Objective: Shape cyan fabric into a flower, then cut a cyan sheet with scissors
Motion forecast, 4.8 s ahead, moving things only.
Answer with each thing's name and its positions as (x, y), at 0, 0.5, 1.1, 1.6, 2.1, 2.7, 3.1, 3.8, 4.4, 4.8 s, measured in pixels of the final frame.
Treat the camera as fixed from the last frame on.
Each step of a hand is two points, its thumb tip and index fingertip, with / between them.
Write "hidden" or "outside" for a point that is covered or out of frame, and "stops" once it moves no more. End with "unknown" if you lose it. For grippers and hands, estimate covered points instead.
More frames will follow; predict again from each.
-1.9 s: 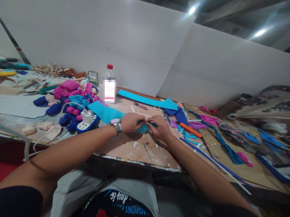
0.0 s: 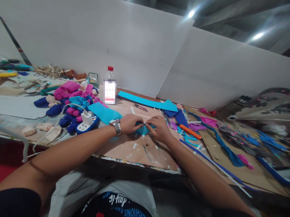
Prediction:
left hand: (143, 125)/(142, 125) (139, 119)/(141, 118) (144, 126)/(143, 126) (144, 125)/(143, 126) (143, 126)/(141, 127) (140, 126)/(142, 127) (139, 124)/(142, 125) (144, 124)/(141, 127) stops

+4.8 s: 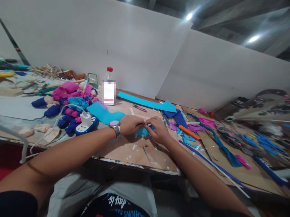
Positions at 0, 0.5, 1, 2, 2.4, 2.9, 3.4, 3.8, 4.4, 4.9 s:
left hand: (144, 126)/(142, 127) (144, 126)/(142, 128) (145, 129)/(145, 128) (137, 122)/(139, 122) (142, 129)/(140, 130) (140, 128)/(140, 131) (143, 126)/(139, 131) (144, 126)/(142, 130) (144, 127)/(145, 128) (144, 127)/(144, 128)

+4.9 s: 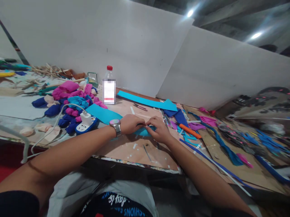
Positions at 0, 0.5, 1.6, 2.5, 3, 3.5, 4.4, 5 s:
left hand: (145, 126)/(144, 127) (144, 127)/(143, 127) (138, 123)/(139, 123) (141, 128)/(141, 128) (141, 127)/(140, 129) (141, 127)/(141, 130) (142, 125)/(140, 129) (143, 125)/(143, 127)

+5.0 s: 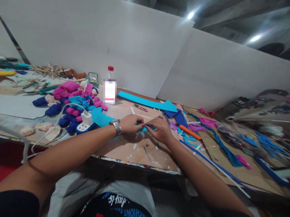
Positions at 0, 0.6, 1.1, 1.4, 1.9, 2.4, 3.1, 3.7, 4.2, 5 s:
cyan fabric strip: (143, 130) (145, 130) (144, 131) (144, 127) (145, 120) (144, 123) (144, 127) stops
left hand: (144, 125)/(143, 127) (145, 126)/(145, 126) (145, 126)/(145, 127) (144, 123)/(143, 124) (144, 116)/(145, 117) (144, 116)/(144, 120) (142, 123)/(142, 125) (145, 124)/(146, 125) (145, 125)/(146, 126) (141, 122)/(143, 122)
right hand: (146, 126)/(145, 126) (147, 125)/(146, 125) (147, 126)/(146, 126) (148, 124)/(148, 119) (154, 118)/(151, 116) (156, 118)/(151, 118) (162, 115)/(159, 112) (147, 125)/(147, 125) (147, 125)/(147, 125) (149, 124)/(150, 125)

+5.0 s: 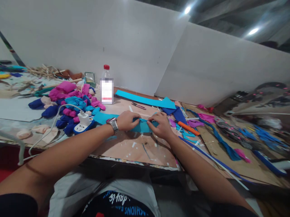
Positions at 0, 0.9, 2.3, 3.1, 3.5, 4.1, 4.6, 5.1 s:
left hand: (139, 120)/(141, 120) (141, 124)/(141, 125) (142, 123)/(139, 127) (141, 125)/(142, 125) (143, 125)/(144, 125) (141, 124)/(141, 124) (137, 124)/(138, 122) (141, 125)/(140, 127)

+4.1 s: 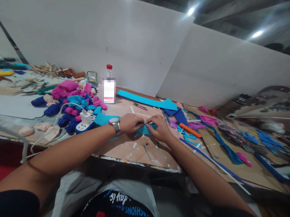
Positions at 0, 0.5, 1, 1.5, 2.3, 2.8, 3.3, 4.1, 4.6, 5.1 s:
cyan fabric strip: (142, 130) (143, 128) (141, 132) (136, 135) (134, 134) (135, 134) (139, 133) (138, 134) (137, 135) (135, 135)

